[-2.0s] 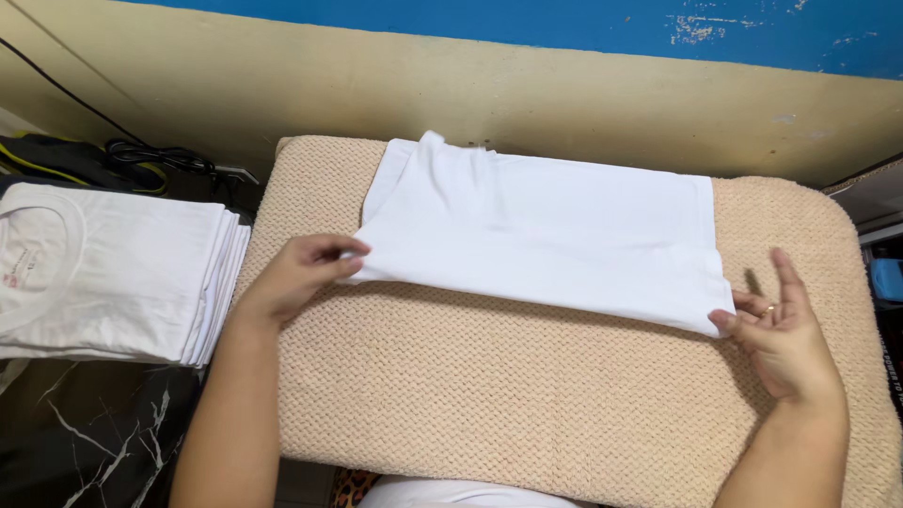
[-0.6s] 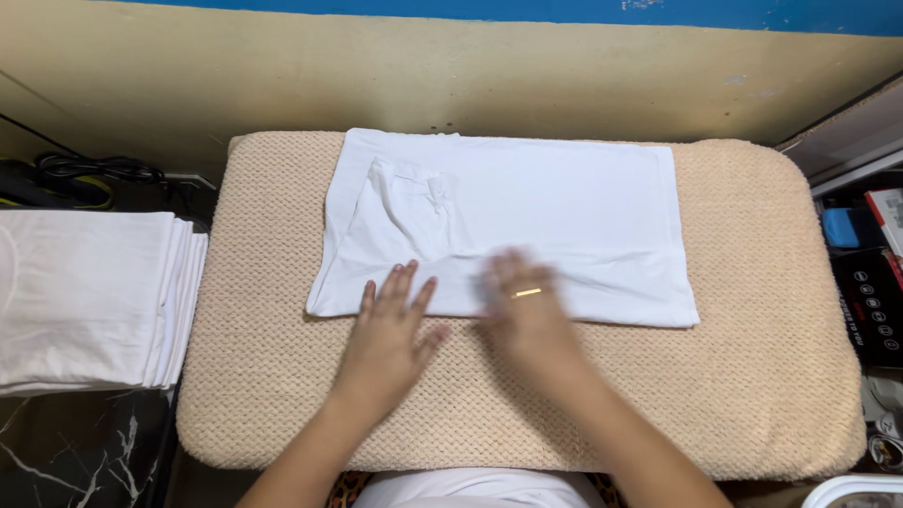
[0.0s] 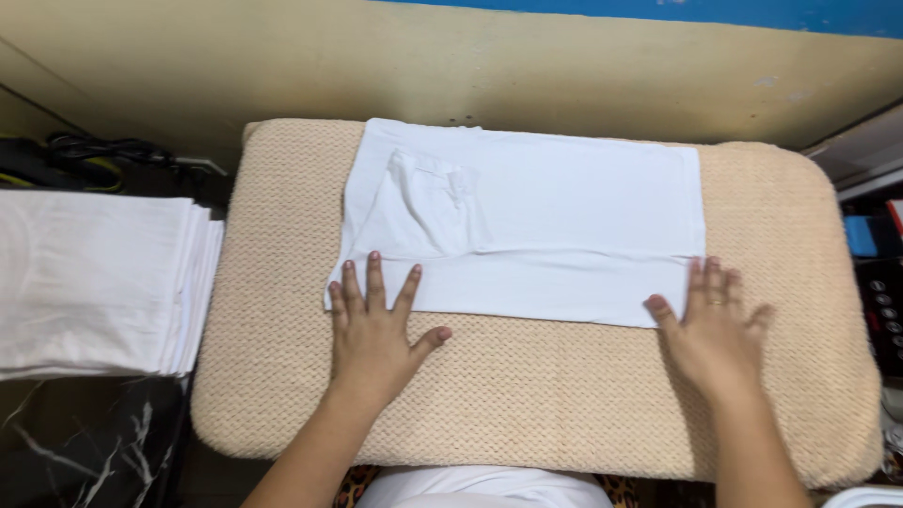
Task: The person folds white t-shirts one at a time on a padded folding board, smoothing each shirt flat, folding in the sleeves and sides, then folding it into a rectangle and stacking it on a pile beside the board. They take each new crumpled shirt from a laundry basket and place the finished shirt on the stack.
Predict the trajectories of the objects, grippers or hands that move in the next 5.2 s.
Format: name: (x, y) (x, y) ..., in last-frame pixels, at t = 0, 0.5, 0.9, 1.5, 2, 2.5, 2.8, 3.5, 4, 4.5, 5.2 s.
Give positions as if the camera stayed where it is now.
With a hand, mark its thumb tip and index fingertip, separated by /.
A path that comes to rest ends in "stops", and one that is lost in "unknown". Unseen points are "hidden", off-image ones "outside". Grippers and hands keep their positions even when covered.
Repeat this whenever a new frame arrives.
white t-shirt: (522, 226) (528, 230) (519, 233) (521, 227) (517, 227) (521, 226) (524, 225) (522, 222) (527, 248) (526, 254) (521, 254)
left hand: (450, 330)/(415, 265) (454, 325)/(419, 254) (451, 330)/(418, 263) (439, 317)/(399, 255) (437, 320)/(406, 260) (447, 335)/(420, 268) (403, 235)/(377, 210) (384, 81)/(374, 83) (354, 216)/(352, 209) (373, 250)/(357, 264) (368, 210)/(380, 197)
right hand: (642, 291)/(694, 254) (439, 193)/(451, 173) (458, 178)/(481, 165) (418, 180)/(441, 167) (426, 303)/(417, 274) (550, 210)/(574, 164) (658, 151)/(676, 139) (684, 144)/(696, 134) (690, 242)/(691, 231) (693, 233)/(702, 246) (532, 225)/(538, 212)

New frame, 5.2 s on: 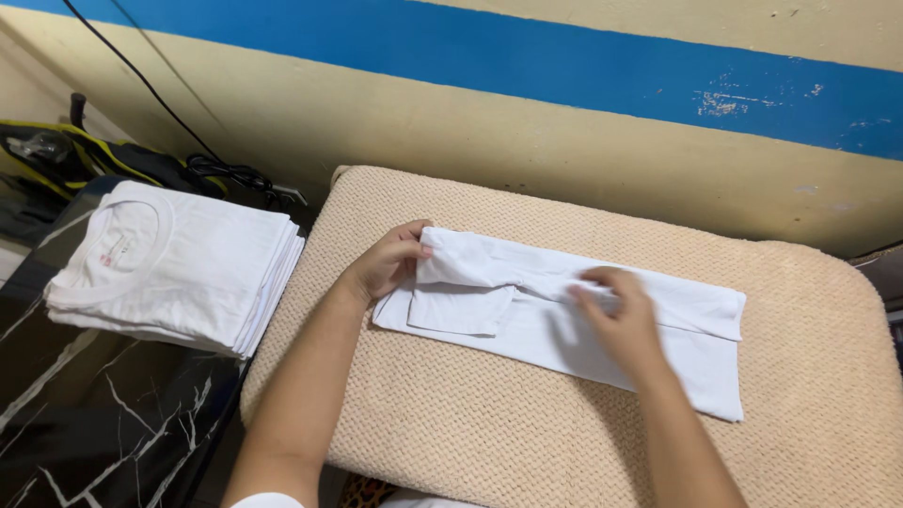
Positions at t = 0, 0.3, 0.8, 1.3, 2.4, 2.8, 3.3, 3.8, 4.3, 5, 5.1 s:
white t-shirt: (562, 313) (572, 313) (576, 318) (570, 314) (559, 309) (522, 294) (481, 286) (479, 278) (488, 287) (436, 281) (427, 321)
left hand: (431, 250)/(443, 240) (433, 240)/(441, 233) (430, 232)/(428, 221) (424, 226)/(420, 221) (499, 284)/(497, 243) (472, 242)/(500, 242) (432, 276)/(445, 225) (504, 281)/(499, 248) (463, 285)/(442, 240) (391, 280)/(441, 285) (393, 282)/(444, 286)
right hand: (576, 288)/(583, 278) (490, 252)/(501, 249) (495, 269)/(500, 258) (446, 281)/(445, 255) (718, 321)/(760, 322) (594, 277)/(622, 250) (546, 262)/(555, 236) (467, 320)/(476, 269) (510, 347)/(563, 263) (480, 346)/(481, 333) (460, 395)/(456, 392)

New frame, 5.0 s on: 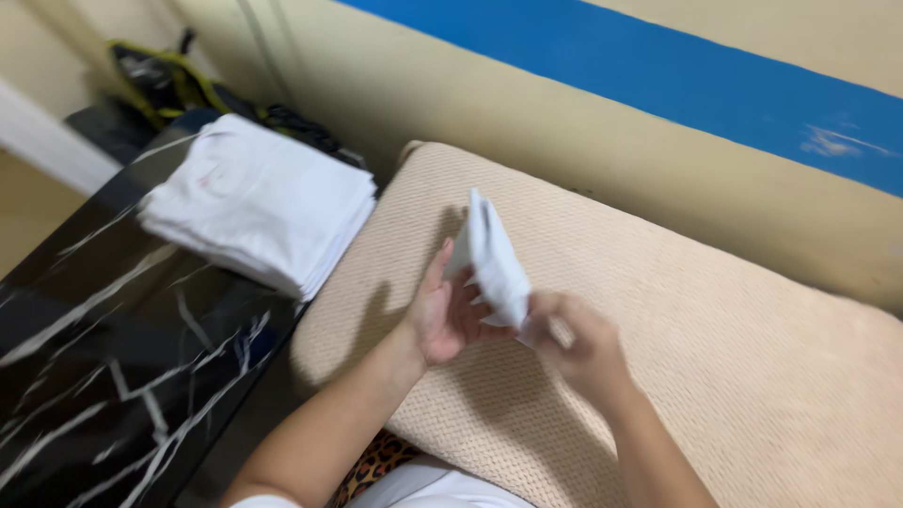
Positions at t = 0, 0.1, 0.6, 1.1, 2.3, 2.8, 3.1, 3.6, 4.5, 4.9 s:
white t-shirt: (494, 261) (480, 297) (292, 154) (273, 190) (279, 187) stops
left hand: (453, 251)/(493, 268) (455, 253)/(497, 269) (190, 177)/(245, 134) (256, 228)/(269, 212) (194, 186)/(170, 177) (229, 192)/(194, 160) (360, 204)/(326, 168) (532, 290)/(530, 256) (675, 453)/(705, 430) (669, 447)/(698, 424)
right hand: (529, 331)/(533, 319) (500, 372)/(498, 369) (573, 288)/(583, 260) (556, 297)/(569, 269) (543, 308)/(559, 273) (541, 311)/(558, 275) (539, 312)/(554, 282) (548, 366)/(557, 337) outside outside

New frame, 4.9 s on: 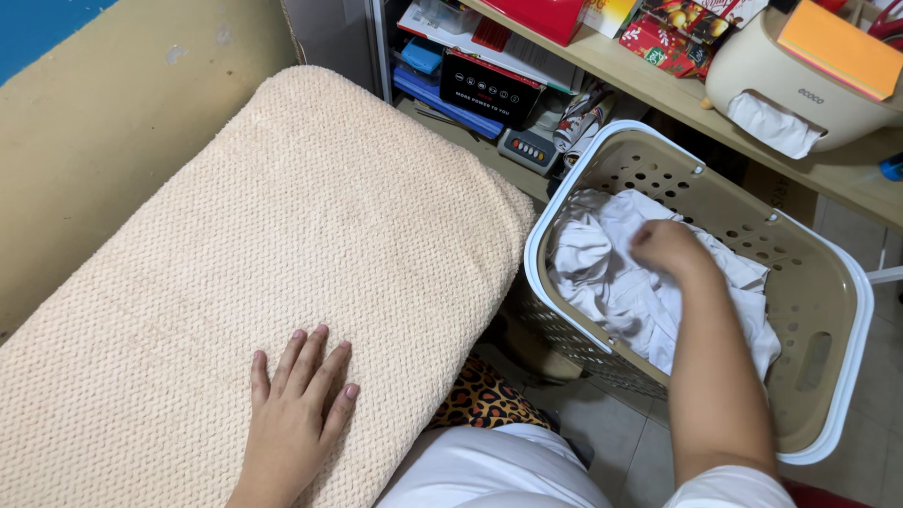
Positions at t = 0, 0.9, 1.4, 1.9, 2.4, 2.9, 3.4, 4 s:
white t-shirt: (652, 275) (690, 136) (150, 367) (181, 348) (98, 454) (94, 467) (67, 467) (88, 467)
left hand: (353, 388)/(342, 344) (346, 391)/(335, 347) outside/(55, 375) outside (27, 428)/outside (88, 387)/(73, 370) (129, 397)/(89, 373) (97, 413)/(74, 380)
right hand: (627, 261)/(631, 250) (812, 65)/(804, 68) (179, 383)/(112, 346) (302, 205)/(310, 180) (191, 404)/(189, 381) (126, 366)/(118, 327) (128, 311)/(132, 291) (135, 359)/(84, 312)

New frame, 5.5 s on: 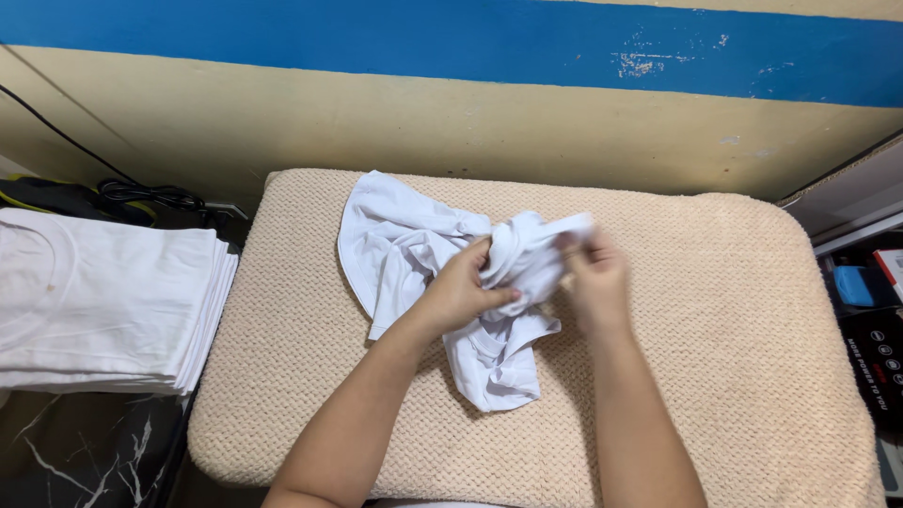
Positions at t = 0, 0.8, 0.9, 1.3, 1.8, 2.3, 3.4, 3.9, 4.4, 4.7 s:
white t-shirt: (454, 275) (524, 271) (516, 266) (507, 261) (508, 267) (517, 275) (526, 260) (517, 275) (514, 279) (515, 269)
left hand: (518, 296)/(516, 253) (472, 259)/(480, 233) (483, 263)/(488, 242) (464, 253)/(476, 220) (473, 252)/(480, 221) (489, 260)/(522, 249) (491, 250)/(502, 234) (460, 218)/(481, 216) (484, 238)/(498, 231) (475, 231)/(494, 218)
right hand: (571, 233)/(566, 231) (564, 275)/(602, 222) (507, 297)/(523, 248) (533, 287)/(535, 261) (529, 278)/(527, 254) (548, 253)/(544, 228) (572, 245)/(569, 234) (555, 275)/(556, 257) (544, 275)/(558, 242) (549, 269)/(564, 228)

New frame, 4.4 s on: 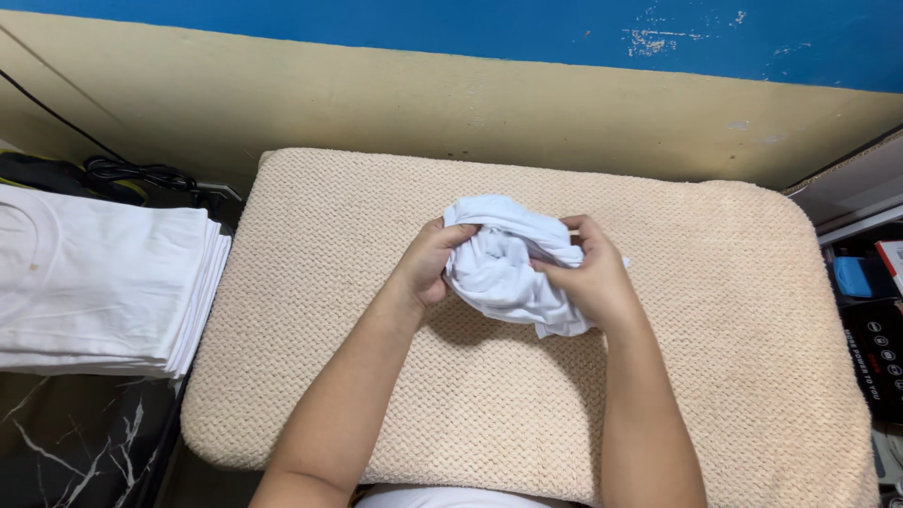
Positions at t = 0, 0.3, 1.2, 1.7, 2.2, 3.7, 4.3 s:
white t-shirt: (511, 265) (512, 255) (467, 235) (558, 249) (575, 236) (551, 265) (551, 262)
left hand: (481, 223)/(496, 216) (472, 216)/(491, 202) (371, 187)/(451, 168) (446, 247)/(466, 206) (401, 207)/(401, 171) (390, 190)/(383, 176) (424, 222)/(393, 217)
right hand: (542, 261)/(557, 227) (547, 255)/(563, 213) (565, 253)/(562, 238) (684, 245)/(638, 213) (844, 242)/(799, 195) (605, 273)/(616, 260) (677, 221)/(708, 233)

